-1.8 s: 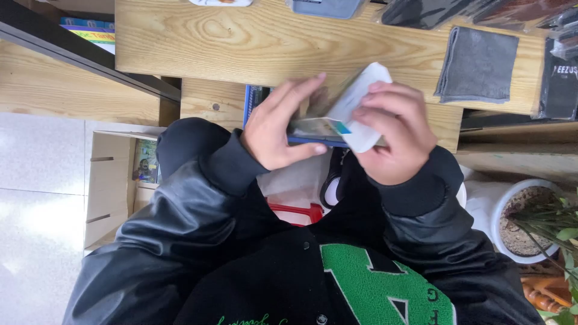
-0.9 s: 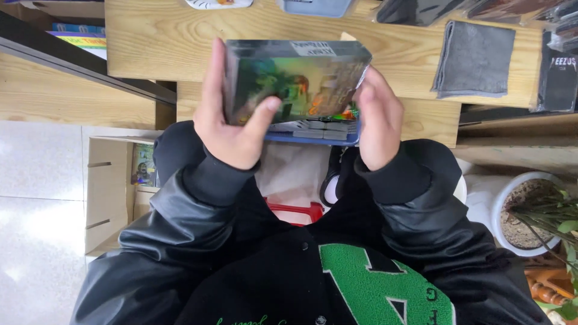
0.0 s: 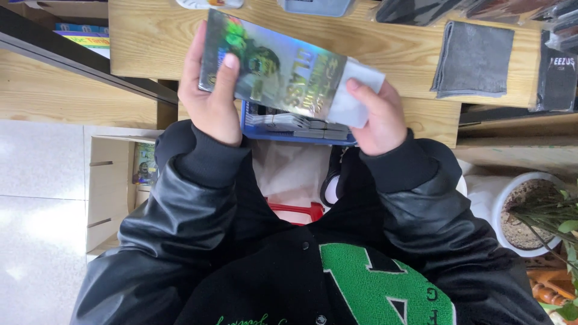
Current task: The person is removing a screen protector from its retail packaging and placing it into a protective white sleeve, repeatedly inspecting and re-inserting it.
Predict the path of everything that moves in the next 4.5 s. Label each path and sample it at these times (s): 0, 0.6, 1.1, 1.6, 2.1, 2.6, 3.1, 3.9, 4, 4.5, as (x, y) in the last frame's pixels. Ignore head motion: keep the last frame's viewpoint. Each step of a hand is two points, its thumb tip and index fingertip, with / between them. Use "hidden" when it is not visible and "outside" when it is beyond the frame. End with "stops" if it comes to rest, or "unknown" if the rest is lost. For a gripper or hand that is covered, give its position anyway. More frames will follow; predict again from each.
holographic gorilla retail box: (273, 68) (249, 47) (249, 50) (232, 50) (230, 48) (232, 43) stops
stack of white sleeved screen protectors: (355, 94) (401, 61) (381, 81) (357, 102) (355, 105) (353, 107) (356, 93) (338, 32) (336, 33) (327, 33)
left hand: (232, 58)/(203, 27) (218, 80)/(196, 50) (229, 93)/(209, 78) (225, 94)/(208, 86) (224, 87)/(209, 77) (220, 80)/(205, 70) (282, 108)/(276, 85) (330, 49)/(329, 20) (329, 46)/(327, 19) (312, 62)/(313, 33)
right hand: (349, 84)/(344, 64) (432, 59)/(429, 49) (396, 74)/(409, 55) (377, 100)/(388, 78) (372, 99)/(383, 81) (369, 99)/(382, 84) (372, 85)/(390, 83) (354, 47)/(362, 12) (350, 50)/(351, 28) (332, 59)/(335, 33)

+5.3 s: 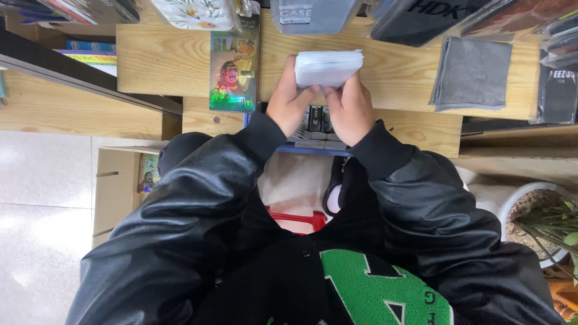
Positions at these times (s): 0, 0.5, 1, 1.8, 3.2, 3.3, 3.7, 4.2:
left hand: (315, 85)/(313, 66) (315, 98)/(312, 71) (309, 86)/(306, 67) (310, 88)/(303, 67) (276, 83)/(333, 95) (273, 89)/(325, 78) (257, 92)/(326, 82) (270, 98)/(334, 103)
right hand: (328, 88)/(337, 67) (328, 107)/(332, 95) (330, 90)/(326, 80) (334, 81)/(338, 66) (313, 146)/(313, 145) (307, 148)/(306, 153) (296, 167)/(300, 178) (303, 160)/(299, 158)

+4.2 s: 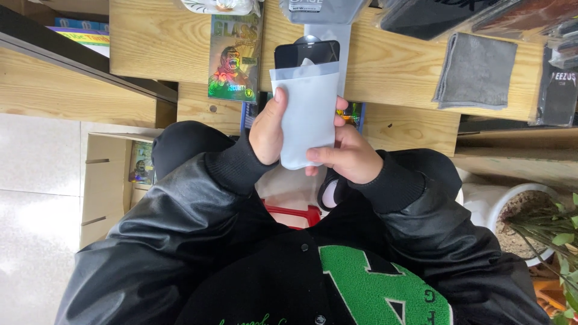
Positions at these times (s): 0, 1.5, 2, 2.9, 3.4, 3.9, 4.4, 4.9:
single white protective sleeve: (307, 117) (330, 179) (329, 182) (305, 193) (307, 183) (302, 187) (301, 185) (300, 181)
black glass screen protector: (307, 56) (365, 113) (425, 94) (317, 135) (320, 124) (314, 129) (313, 127) (306, 121)
left hand: (277, 86)/(342, 95) (330, 149)/(373, 153) (338, 160)/(370, 170) (297, 84)/(352, 115) (298, 76)/(350, 107) (291, 87)/(338, 109) (291, 85)/(340, 111) (283, 81)/(334, 100)
right hand: (306, 154)/(301, 152) (406, 101)/(364, 71) (516, 65)/(467, 27) (447, 151)/(417, 86) (511, 196)/(449, 130) (413, 148)/(382, 133) outside/(427, 247) (375, 137)/(376, 102)

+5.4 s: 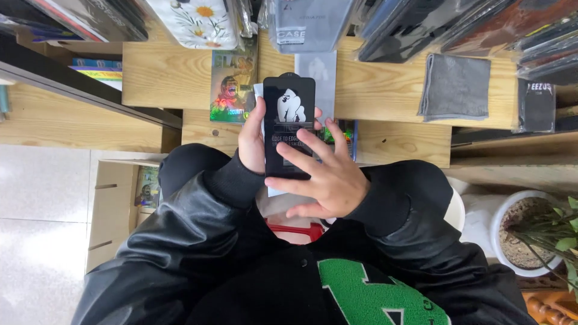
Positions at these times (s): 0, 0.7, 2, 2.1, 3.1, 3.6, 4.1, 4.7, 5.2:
single white protective sleeve: (272, 188) (290, 194) (285, 193) (285, 192) (301, 137) (301, 137) (291, 198) (293, 198) (279, 183)
black glass screen protector: (289, 126) (296, 138) (289, 131) (288, 131) (306, 160) (308, 151) (303, 144) (297, 141) (270, 118)
left hand: (255, 98)/(308, 96) (277, 97)/(323, 105) (260, 97)/(309, 101) (259, 97)/(309, 102) (316, 142)/(330, 113) (314, 158)/(323, 108) (279, 110)/(329, 117) (275, 104)/(314, 108) (240, 85)/(287, 87)
right hand: (285, 215)/(264, 186) (306, 179)/(292, 135) (291, 213)/(268, 168) (291, 217)/(266, 172) (323, 163)/(321, 109) (343, 153)/(334, 103) (347, 153)/(338, 101) (326, 181)/(322, 123) (311, 214)/(295, 165)

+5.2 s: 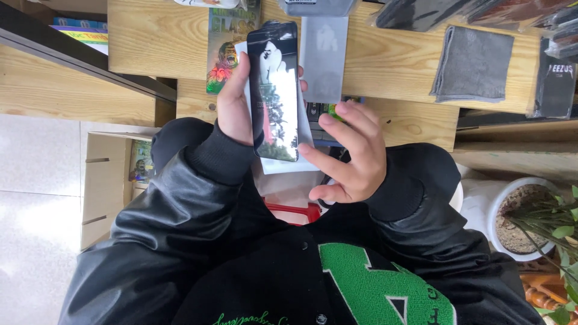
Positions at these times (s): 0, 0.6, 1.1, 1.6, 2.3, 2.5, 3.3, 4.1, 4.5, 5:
single white protective sleeve: (282, 165) (279, 162) (262, 131) (278, 163) (278, 161) (281, 161) (281, 127) (306, 127) (309, 125) (305, 107)
black glass screen protector: (274, 93) (267, 90) (278, 91) (270, 91) (261, 91) (271, 91) (299, 109) (322, 140) (324, 139) (320, 116)
left hand: (241, 54)/(293, 58) (229, 51)/(290, 50) (238, 56)/(293, 54) (223, 54)/(266, 31) (213, 55)/(259, 25) (225, 55)/(263, 29) (300, 96)/(294, 52) (329, 170)/(337, 88) (334, 173)/(341, 91) (338, 154)/(327, 69)
right hand: (317, 201)/(301, 147) (316, 204)/(302, 153) (298, 204)/(278, 163) (307, 194)/(290, 152) (315, 194)/(301, 148) (312, 195)/(295, 150) (315, 196)/(296, 155) (350, 162)/(335, 118) (358, 105)/(365, 112) (322, 131)/(335, 75)

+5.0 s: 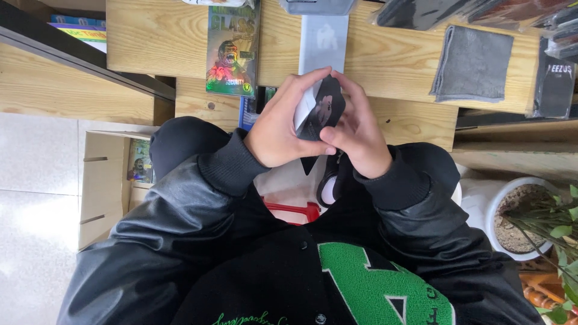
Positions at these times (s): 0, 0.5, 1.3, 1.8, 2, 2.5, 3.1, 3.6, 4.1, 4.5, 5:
single white protective sleeve: (305, 107) (296, 114) (294, 112) (295, 112) (295, 112) (295, 113) (296, 111) (293, 111) (295, 110) (307, 105) (306, 110)
black glass screen protector: (321, 116) (338, 120) (364, 123) (362, 117) (359, 120) (352, 119) (343, 126) (336, 124) (340, 130) (335, 140) (335, 135)
left hand: (339, 153)/(327, 68) (295, 91)/(305, 54) (296, 77)/(294, 89) (296, 75)/(295, 88) (296, 76)/(296, 88) (307, 80)/(306, 90) (302, 81)/(300, 85) (295, 82)/(294, 70) (295, 82)/(299, 73) (314, 102)/(305, 109) (310, 106)/(307, 112)
right hand: (323, 131)/(336, 74) (354, 120)/(343, 65) (411, 81)/(329, 102) (409, 77)/(328, 88) (406, 88)/(332, 86) (377, 143)/(361, 68) (325, 158)/(364, 86) (313, 154)/(352, 113) (320, 162)/(356, 100) (323, 174)/(346, 99) (326, 169)/(348, 91)

